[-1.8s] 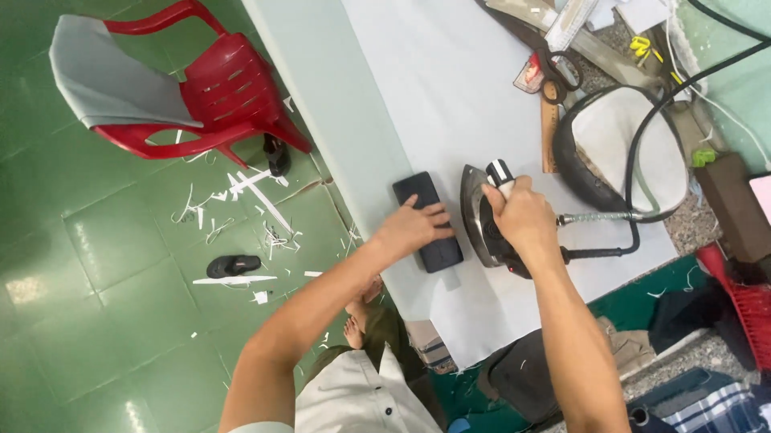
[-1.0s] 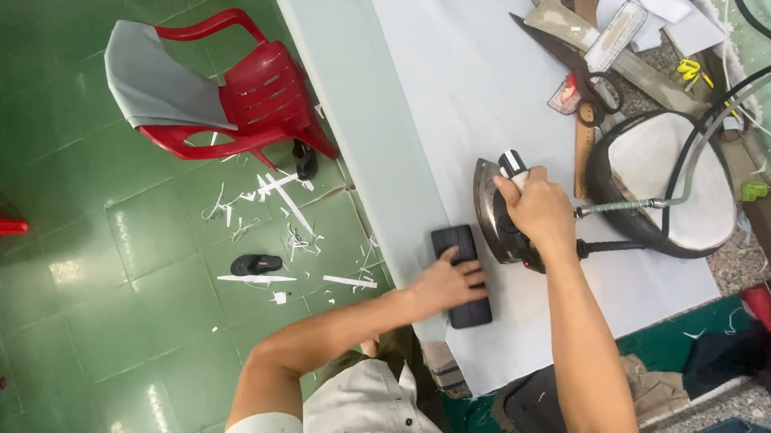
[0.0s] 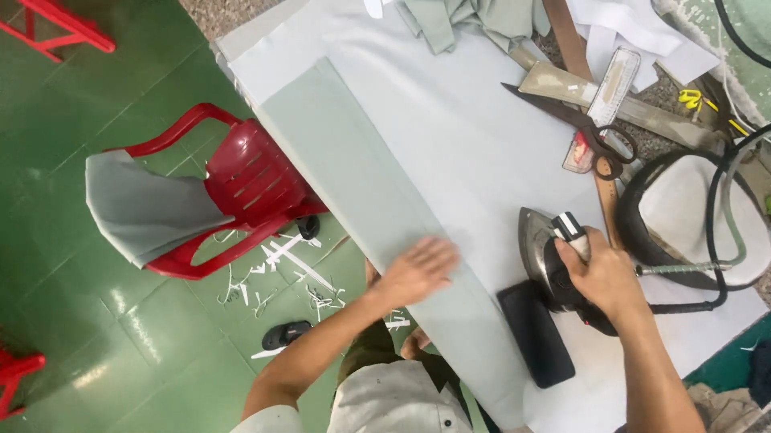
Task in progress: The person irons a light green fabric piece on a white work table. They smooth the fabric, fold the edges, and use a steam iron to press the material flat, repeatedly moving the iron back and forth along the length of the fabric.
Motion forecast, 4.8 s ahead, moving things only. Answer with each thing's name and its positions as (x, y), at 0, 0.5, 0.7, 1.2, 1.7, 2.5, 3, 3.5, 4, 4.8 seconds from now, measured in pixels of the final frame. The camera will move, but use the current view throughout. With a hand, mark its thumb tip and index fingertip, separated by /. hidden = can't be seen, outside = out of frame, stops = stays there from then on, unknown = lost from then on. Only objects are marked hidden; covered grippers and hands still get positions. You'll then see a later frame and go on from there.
steam iron with hose: (564, 267) (466, 216) (449, 230) (442, 220) (430, 176) (467, 164) (475, 178) (436, 185) (422, 188) (383, 119)
left hand: (453, 284)/(459, 259) (386, 208)/(392, 174) (387, 207)/(392, 172) (387, 204)/(393, 171) (384, 195)/(387, 162) (362, 191)/(351, 158) (379, 208)/(370, 175) (358, 167)/(358, 132) (356, 152)/(361, 117) (335, 120)/(332, 84)
right hand: (561, 247)/(582, 236) (448, 209)/(473, 194) (431, 229)/(453, 214) (419, 225)/(446, 210) (411, 177)/(438, 171) (467, 207)/(487, 168) (465, 167)/(494, 147) (432, 192)/(453, 173) (406, 203)/(432, 183) (368, 131)/(393, 115)

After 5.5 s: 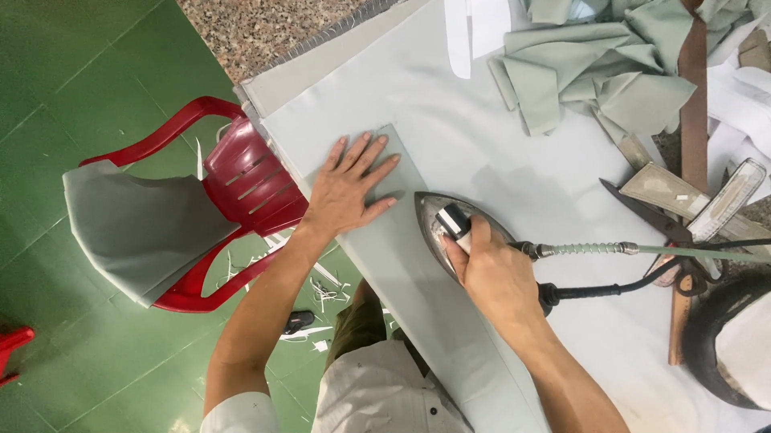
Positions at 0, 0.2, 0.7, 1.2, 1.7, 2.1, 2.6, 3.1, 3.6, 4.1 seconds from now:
steam iron with hose: (470, 242) (457, 221) (431, 184) (419, 166) (418, 162) (414, 165) (442, 204) (527, 366) (551, 414) (559, 412)
black rectangular pressing block: (569, 412) (569, 412) (569, 412) (569, 412) hidden hidden hidden (576, 418) (568, 401) (429, 393)
left hand: (398, 201)/(399, 157) (397, 196)/(391, 144) (393, 192)/(377, 135) (391, 189)/(360, 131) (417, 220)/(371, 151) (457, 232)/(408, 167) (359, 260)/(335, 220) outside outside outside/(495, 418)
right hand: (446, 242)/(478, 226) (434, 219)/(468, 208) (411, 172)/(446, 164) (397, 148)/(434, 142) (394, 144)/(431, 139) (398, 147)/(428, 140) (411, 184)/(438, 185) (493, 349)/(514, 346) (522, 388)/(541, 383) (520, 399)/(541, 386)

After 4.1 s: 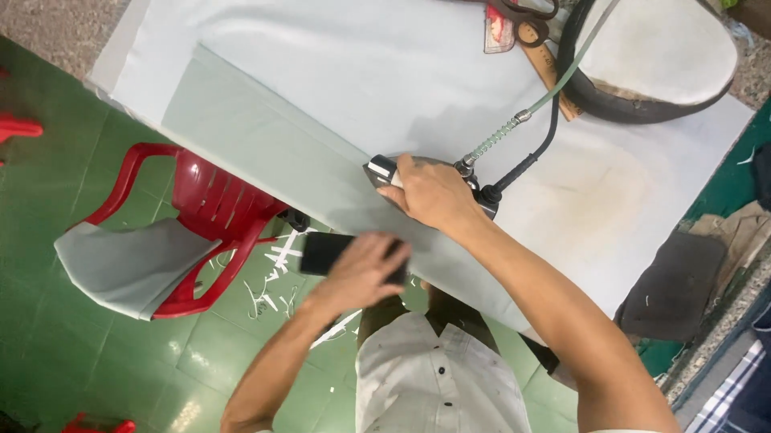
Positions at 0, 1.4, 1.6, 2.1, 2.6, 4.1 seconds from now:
steam iron with hose: (424, 189) (499, 239) (468, 215) (464, 212) (455, 210) (700, 301)
black rectangular pressing block: (353, 257) (356, 149) (281, 103) (241, 66) (241, 66) (552, 255)
left hand: (404, 292)/(412, 246) (360, 188)/(391, 154) (298, 138)/(311, 94) (380, 216)/(375, 179) (385, 212)/(383, 174) (540, 280)/(576, 265)
right hand: (382, 193)/(408, 180) (477, 252)/(497, 231) (444, 230)/(467, 209) (440, 230)/(462, 204) (433, 227)/(455, 201) (739, 265)/(754, 291)

